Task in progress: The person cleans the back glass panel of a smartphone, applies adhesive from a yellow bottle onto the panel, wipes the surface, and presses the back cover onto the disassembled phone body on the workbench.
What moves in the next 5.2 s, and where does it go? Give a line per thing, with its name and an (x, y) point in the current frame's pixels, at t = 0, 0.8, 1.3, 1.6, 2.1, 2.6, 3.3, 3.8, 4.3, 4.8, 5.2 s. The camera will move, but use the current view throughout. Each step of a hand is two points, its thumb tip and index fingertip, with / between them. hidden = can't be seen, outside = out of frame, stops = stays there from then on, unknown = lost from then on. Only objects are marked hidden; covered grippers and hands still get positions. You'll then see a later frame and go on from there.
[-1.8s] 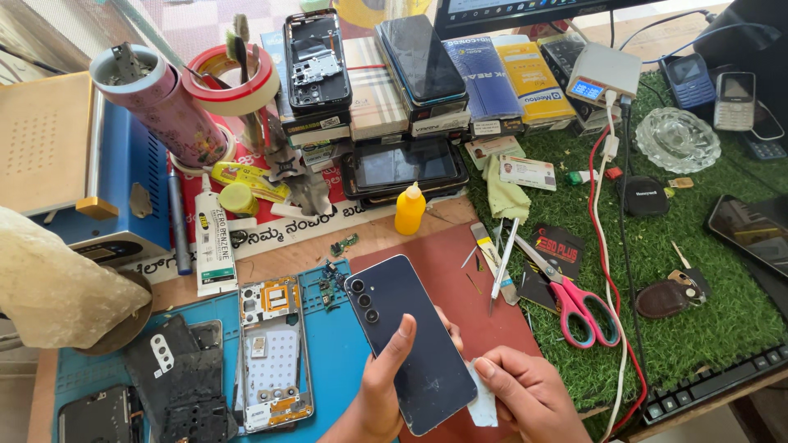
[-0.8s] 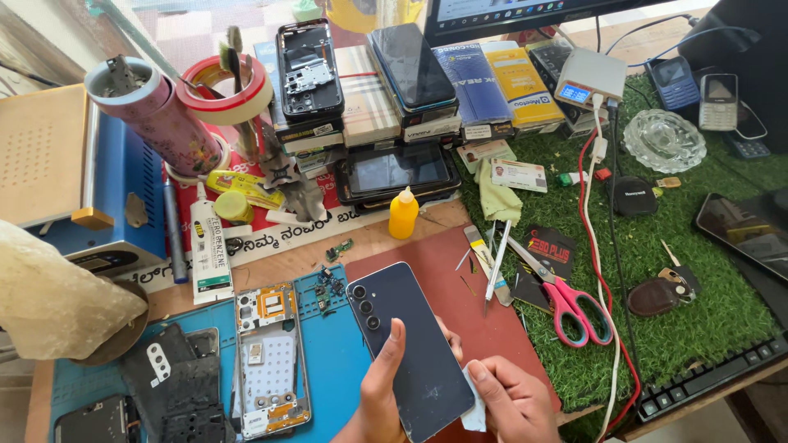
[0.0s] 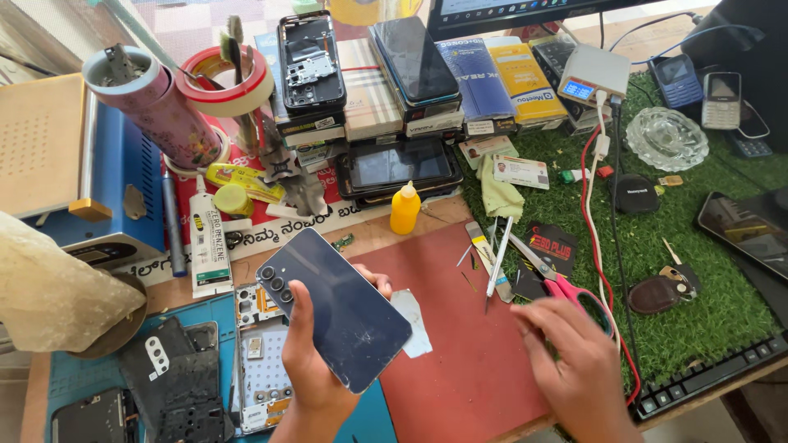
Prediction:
thin pale blue plastic pry card: (411, 324) (409, 311) (408, 309) (411, 311) (412, 310) (410, 309) (408, 306) (415, 309) (412, 304) (396, 291) (401, 294)
white-handled craft knife: (499, 260) (509, 279) (549, 343) (514, 365) (519, 366) (502, 323) (479, 372) (484, 354) (477, 350) (464, 329) (480, 363)
left hand: (288, 281)/(356, 276) (289, 274)/(355, 270) (289, 273)/(353, 270) (296, 274)/(358, 271) (296, 275)/(357, 270) (296, 272)/(359, 272) (296, 273)/(357, 271) (308, 269)/(370, 274) (300, 268)/(360, 269) (282, 272)/(342, 265) (290, 269)/(352, 266)
right hand: (525, 327)/(519, 307) (530, 296)/(506, 278) (552, 351)/(552, 335) (520, 385)/(517, 361) (526, 375)/(525, 357) (507, 344)/(504, 329) (490, 388)/(483, 369) (498, 372)/(486, 355) (494, 366)/(477, 347) (480, 352)/(468, 335) (506, 382)/(492, 368)

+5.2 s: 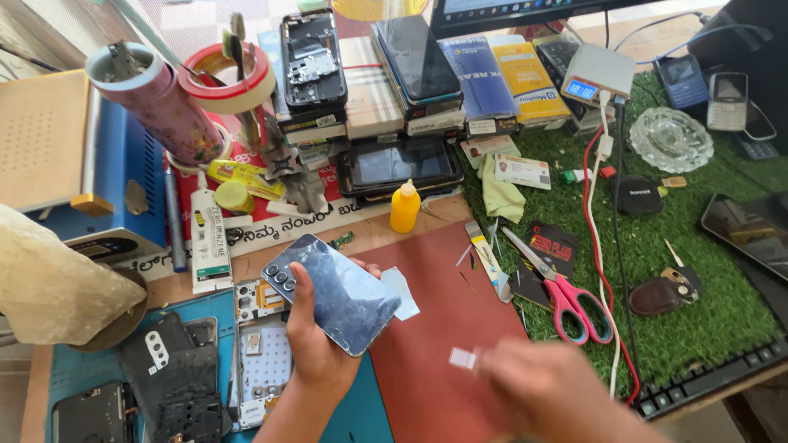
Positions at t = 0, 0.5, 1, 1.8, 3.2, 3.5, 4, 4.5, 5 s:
white-handled craft knife: (478, 363) (506, 348) (515, 376) (545, 378) (475, 402) (469, 370) (454, 387) (459, 401) (473, 412)
right hand: (504, 382)/(490, 368) (531, 381)/(519, 361) (532, 396)/(524, 377) (548, 394)/(552, 382) (484, 418)/(477, 399) (487, 386)/(476, 374) (477, 401)/(455, 390) (478, 410)/(461, 404) (495, 416)/(479, 412)

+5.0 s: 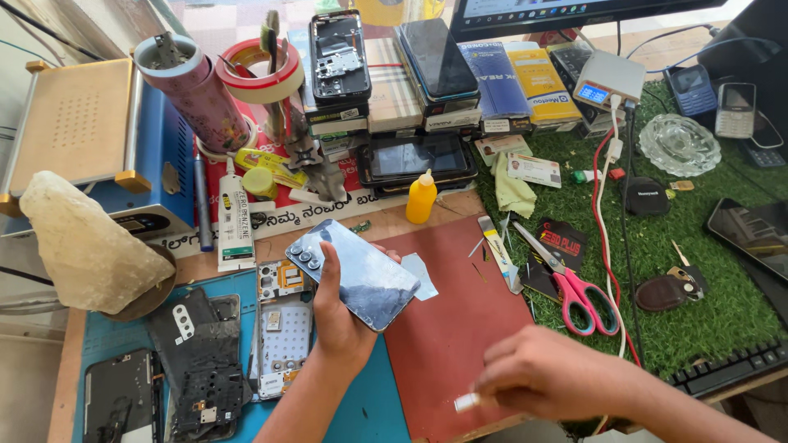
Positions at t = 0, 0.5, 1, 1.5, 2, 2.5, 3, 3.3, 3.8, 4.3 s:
white-handled craft knife: (480, 397) (492, 394) (503, 394) (514, 408) (491, 416) (502, 438) (494, 442) (510, 438) outside (497, 437)
right hand: (502, 402)/(486, 397) (512, 406)/(497, 395) (516, 411)/(510, 399) (529, 425)/(521, 413) (507, 429)/(500, 416) outside/(505, 431) outside/(500, 433) outside/(515, 432) outside/(502, 439) outside/(501, 431)

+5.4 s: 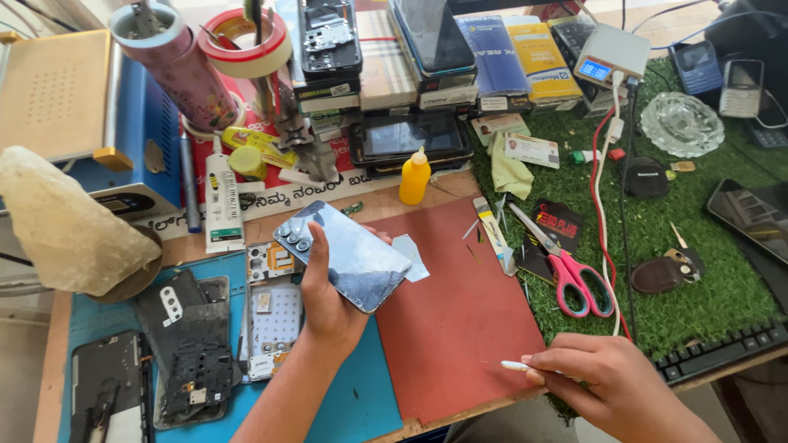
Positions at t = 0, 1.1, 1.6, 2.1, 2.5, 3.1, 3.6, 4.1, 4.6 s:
dark blue smartphone: (343, 257) (342, 257) (342, 257) (343, 257) (344, 257) (344, 257) (344, 257) (367, 268) (419, 307)
thin pale blue plastic pry card: (410, 257) (409, 257) (409, 258) (410, 258) (412, 257) (412, 257) (411, 258) (438, 293) (479, 364)
white-handled craft knife: (528, 368) (534, 409) (527, 416) (463, 403) (467, 426) (467, 430) (495, 363) (500, 286) (514, 265)
left hand: (307, 226)/(361, 229) (305, 227)/(358, 228) (305, 228)/(359, 230) (306, 228)/(360, 229) (309, 227)/(361, 229) (308, 227)/(361, 230) (309, 227)/(363, 229) (368, 245)/(403, 248) (431, 304)/(435, 292)
right hand: (543, 383)/(528, 364) (538, 420)/(532, 404) (533, 429)/(531, 413) (470, 414)/(463, 400) (485, 433)/(481, 420) (477, 434)/(476, 422) (511, 377)/(500, 354) (498, 311)/(499, 295) (482, 336)/(479, 351)

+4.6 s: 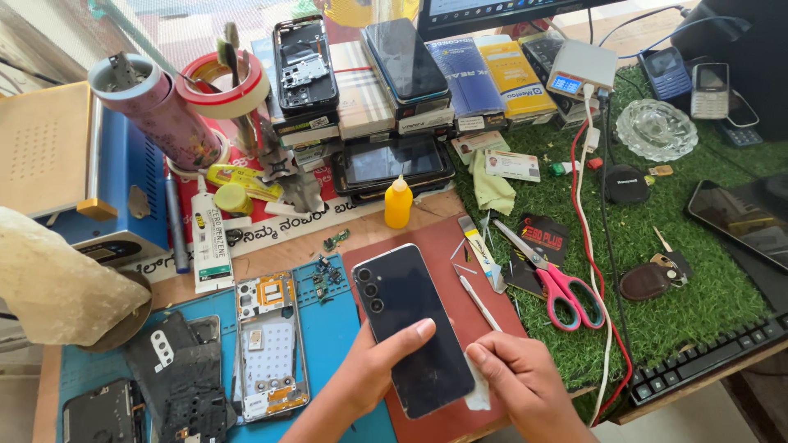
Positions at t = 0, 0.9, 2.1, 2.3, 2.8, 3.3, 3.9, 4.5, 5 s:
dark blue smartphone: (412, 330) (432, 353) (440, 351) (432, 320) (426, 337) (436, 346) stops
thin pale blue plastic pry card: (477, 384) (493, 395) (487, 351) (473, 332) (464, 343) (474, 346) (471, 346) (462, 324) (456, 308)
left hand: (423, 327)/(428, 313) (445, 349)/(440, 324) (456, 348)/(451, 323) (442, 314)/(416, 273) (429, 319)/(384, 268) (425, 302)/(397, 272) (431, 307)/(412, 277) stops
right hand: (477, 355)/(476, 370) (492, 362)/(490, 383) (484, 339)/(484, 363) (474, 321)/(486, 350) (461, 332)/(469, 336) (472, 333)/(477, 337) (469, 338)/(470, 358) (454, 311)/(459, 331) (451, 295)/(453, 316)

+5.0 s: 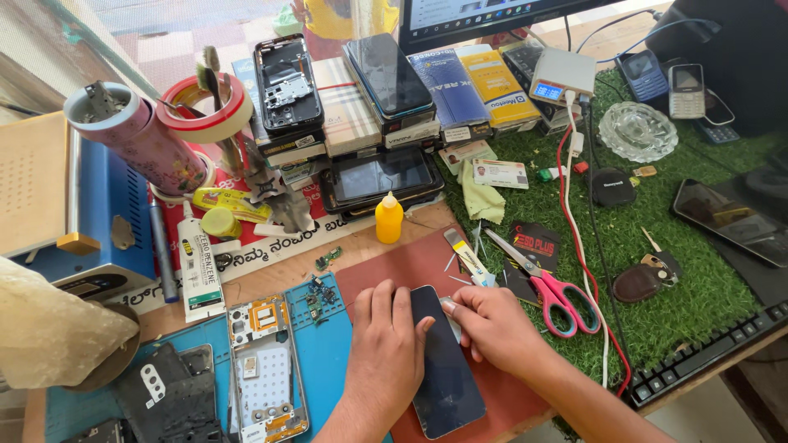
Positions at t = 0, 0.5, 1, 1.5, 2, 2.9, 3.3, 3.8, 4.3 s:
dark blue smartphone: (437, 363) (438, 362) (438, 360) (444, 359) (448, 354) (458, 352) stops
thin pale blue plastic pry card: (452, 319) (443, 295) (445, 298) (465, 312) (488, 365) (500, 374) (501, 370) (508, 359) (505, 356)
left hand: (426, 323)/(403, 291) (428, 323)/(402, 286) (432, 321)/(403, 285) (478, 397)/(455, 304) (446, 410)/(454, 318) (461, 395)/(452, 330) stops
right hand: (446, 306)/(450, 327) (437, 285)/(443, 306) (434, 281)/(442, 297) (463, 301)/(474, 317) (494, 344)/(494, 350) (507, 350)/(517, 350) (512, 355)/(513, 333) (502, 338)/(509, 334) (507, 352)/(512, 340)

